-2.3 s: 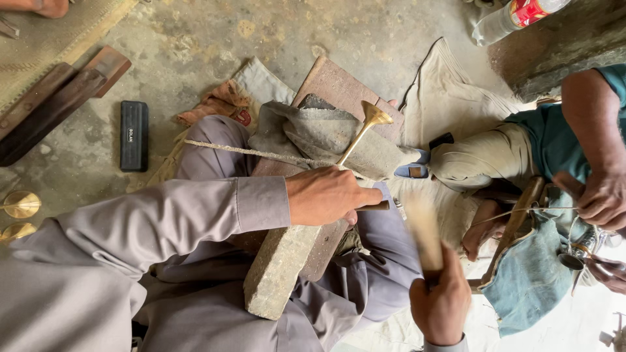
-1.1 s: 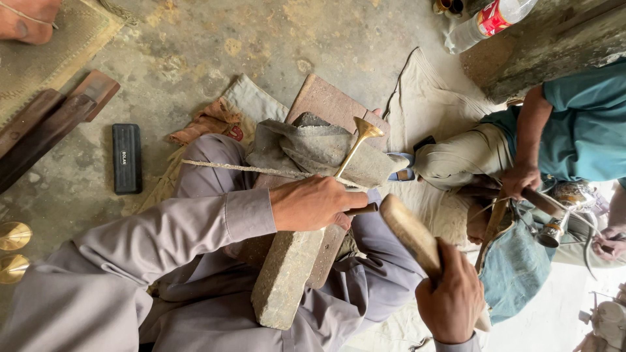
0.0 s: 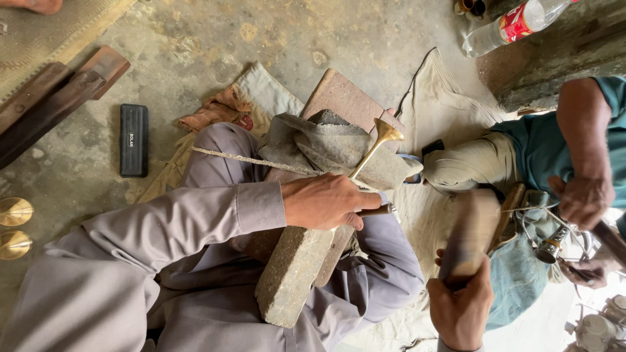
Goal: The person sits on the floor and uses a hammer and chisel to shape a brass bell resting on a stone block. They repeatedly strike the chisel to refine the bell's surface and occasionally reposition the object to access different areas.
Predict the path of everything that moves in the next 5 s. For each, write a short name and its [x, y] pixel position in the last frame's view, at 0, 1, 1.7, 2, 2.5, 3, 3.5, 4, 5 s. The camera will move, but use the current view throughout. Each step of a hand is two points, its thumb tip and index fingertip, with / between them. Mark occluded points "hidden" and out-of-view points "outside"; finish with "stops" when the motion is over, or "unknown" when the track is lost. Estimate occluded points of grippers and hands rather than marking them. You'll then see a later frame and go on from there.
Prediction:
wooden mallet stick: [467, 246] [464, 245] [438, 248] [448, 240] [444, 238] [441, 233] [436, 231] [424, 244] [452, 203]
metal chisel: [375, 210] [364, 210] [358, 202] [357, 199] [351, 201] [346, 198] [343, 195] [333, 200] [382, 179]
left hand: [361, 231]/[370, 203] [353, 232]/[356, 205] [352, 221]/[358, 199] [351, 220]/[353, 199] [346, 220]/[346, 202] [339, 220]/[341, 204] [337, 218]/[334, 203] [333, 220]/[329, 209] [369, 202]/[370, 183]
right hand: [438, 278]/[457, 251] [440, 277]/[465, 245] [457, 271]/[458, 231] [455, 271]/[469, 218] [459, 270]/[463, 215] [452, 261]/[465, 209] [453, 257]/[458, 209] [446, 272]/[442, 221] [435, 237]/[455, 211]

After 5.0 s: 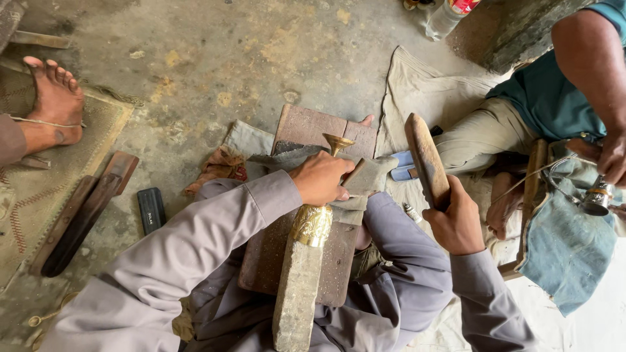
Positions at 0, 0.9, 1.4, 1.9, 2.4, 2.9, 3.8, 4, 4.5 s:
wooden mallet stick: [431, 171] [423, 179] [417, 197] [425, 183] [421, 193] [435, 174] [348, 225] [371, 222] [435, 184]
metal chisel: [353, 172] [352, 174] [352, 176] [353, 176] [350, 176] [349, 176] [293, 195] [308, 172] [358, 166]
left hand: [349, 197]/[344, 180] [346, 198]/[340, 184] [346, 198]/[340, 184] [345, 199]/[345, 181] [342, 198]/[344, 181] [342, 199]/[340, 184] [295, 214]/[285, 206] [317, 192]/[306, 185] [354, 196]/[350, 173]
right hand: [427, 209]/[438, 177] [427, 215]/[435, 180] [431, 219]/[424, 187] [429, 219]/[435, 188] [432, 220]/[429, 185] [431, 214]/[440, 190] [347, 256]/[329, 216] [361, 256]/[355, 226] [421, 214]/[427, 187]

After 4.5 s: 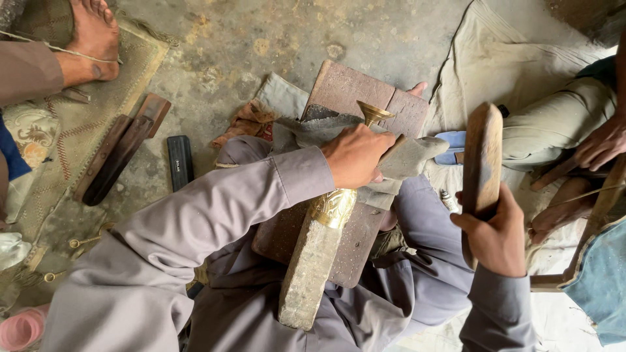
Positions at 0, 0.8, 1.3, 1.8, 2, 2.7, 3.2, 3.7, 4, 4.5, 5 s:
wooden mallet stick: [481, 181] [473, 167] [455, 184] [466, 176] [465, 174] [457, 187] [469, 181] [485, 174] [501, 175] [501, 232] [376, 216]
metal chisel: [391, 147] [391, 154] [387, 154] [380, 154] [381, 154] [382, 158] [379, 160] [378, 162] [378, 160] [340, 142] [317, 186]
left hand: [380, 179]/[380, 153] [378, 185]/[378, 160] [371, 186]/[370, 161] [366, 183]/[365, 160] [366, 183]/[363, 164] [368, 184]/[370, 167] [362, 185]/[368, 165] [360, 189]/[368, 166] [364, 187]/[366, 163] [338, 168]/[340, 151] [315, 206]/[305, 194]
right hand: [455, 213]/[470, 183] [472, 210]/[479, 173] [459, 211]/[470, 176] [457, 212]/[463, 182] [460, 215]/[462, 181] [463, 213]/[470, 177] [454, 215]/[460, 183] [457, 218]/[470, 186] [463, 215]/[485, 184] [432, 266]/[450, 227] [363, 251]/[356, 206]

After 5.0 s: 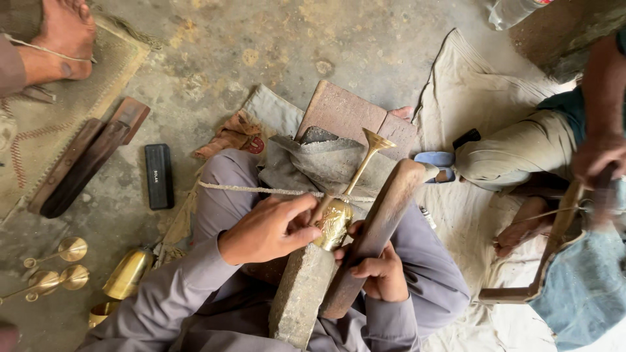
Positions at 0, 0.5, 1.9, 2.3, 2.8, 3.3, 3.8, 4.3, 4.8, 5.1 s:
wooden mallet stick: [374, 238] [463, 245] [479, 188] [475, 189] [458, 210] [466, 202] [463, 205] [467, 206] [482, 201] [458, 220]
metal chisel: [320, 209] [398, 178] [395, 176] [392, 176] [394, 177] [393, 177] [392, 181] [392, 182] stops
left hand: [317, 230]/[306, 217] [391, 205]/[394, 175] [384, 202]/[381, 180] [384, 204]/[380, 183] [383, 205]/[379, 183] [382, 204]/[375, 187] [382, 206]/[377, 185] [380, 207]/[376, 187] [375, 207]/[377, 185] [374, 209]/[377, 185]
right hand: [362, 273]/[354, 227] [429, 273]/[440, 239] [475, 226]/[485, 200] [468, 231]/[477, 197] [464, 232]/[474, 198] [465, 233]/[471, 201] [462, 231]/[472, 200] [463, 235]/[470, 207] [461, 236]/[473, 208] [463, 243]/[468, 213]

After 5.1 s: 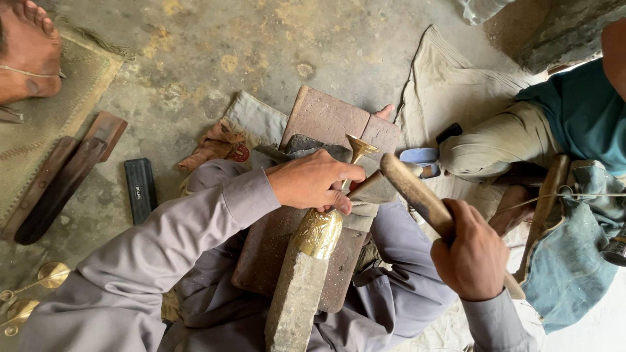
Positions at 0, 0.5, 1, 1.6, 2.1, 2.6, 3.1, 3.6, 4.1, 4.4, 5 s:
wooden mallet stick: [437, 215] [436, 231] [367, 246] [448, 231] [443, 200] [445, 190] [445, 199] [435, 219] [444, 219] [453, 203] [448, 219]
metal chisel: [365, 184] [361, 184] [307, 210] [367, 181] [372, 177] [369, 177] [368, 183] stops
left hand: [353, 210]/[355, 186] [352, 207]/[353, 181] [309, 230]/[295, 216] [363, 209]/[364, 176] [359, 205]/[356, 182] [354, 207]/[355, 181] [356, 210]/[353, 185] [356, 212]/[350, 189] stops
right hand: [443, 237]/[446, 207] [447, 254]/[450, 225] [347, 273]/[345, 241] [413, 250]/[429, 225] [446, 229]/[452, 194] [438, 229]/[450, 191] [435, 236]/[440, 205] [441, 241]/[453, 210] [442, 241]/[450, 208] [442, 237]/[456, 207] [451, 241]/[454, 208]

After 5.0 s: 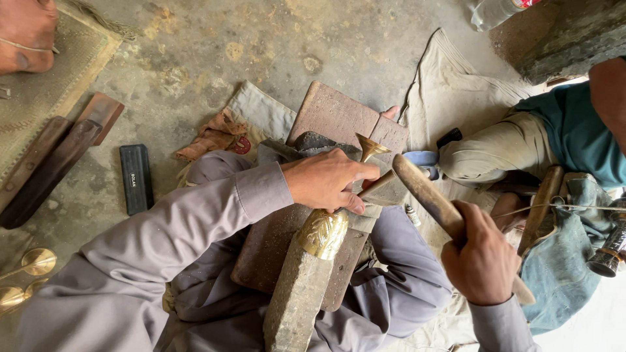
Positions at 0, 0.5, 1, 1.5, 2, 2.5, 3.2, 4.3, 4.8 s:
wooden mallet stick: [451, 220] [470, 201] [472, 187] [463, 217] [370, 264] [362, 248] [462, 211] [466, 171] [455, 177]
metal chisel: [376, 186] [368, 183] [367, 189] [366, 190] [302, 200] [320, 190] [383, 162] stops
left hand: [364, 211]/[358, 188] [360, 211]/[366, 181] [358, 216]/[357, 189] [357, 219]/[358, 193] [304, 215]/[299, 200] [327, 213]/[316, 198] [372, 192]/[371, 166] [370, 189]/[368, 166] [372, 194]/[368, 170]
right hand: [453, 242]/[457, 209] [461, 230]/[476, 196] [463, 223]/[486, 196] [463, 242]/[467, 210] [354, 286]/[355, 249] [357, 265]/[350, 233] [435, 242]/[451, 222] [465, 203]/[479, 181] [462, 209]/[467, 176]

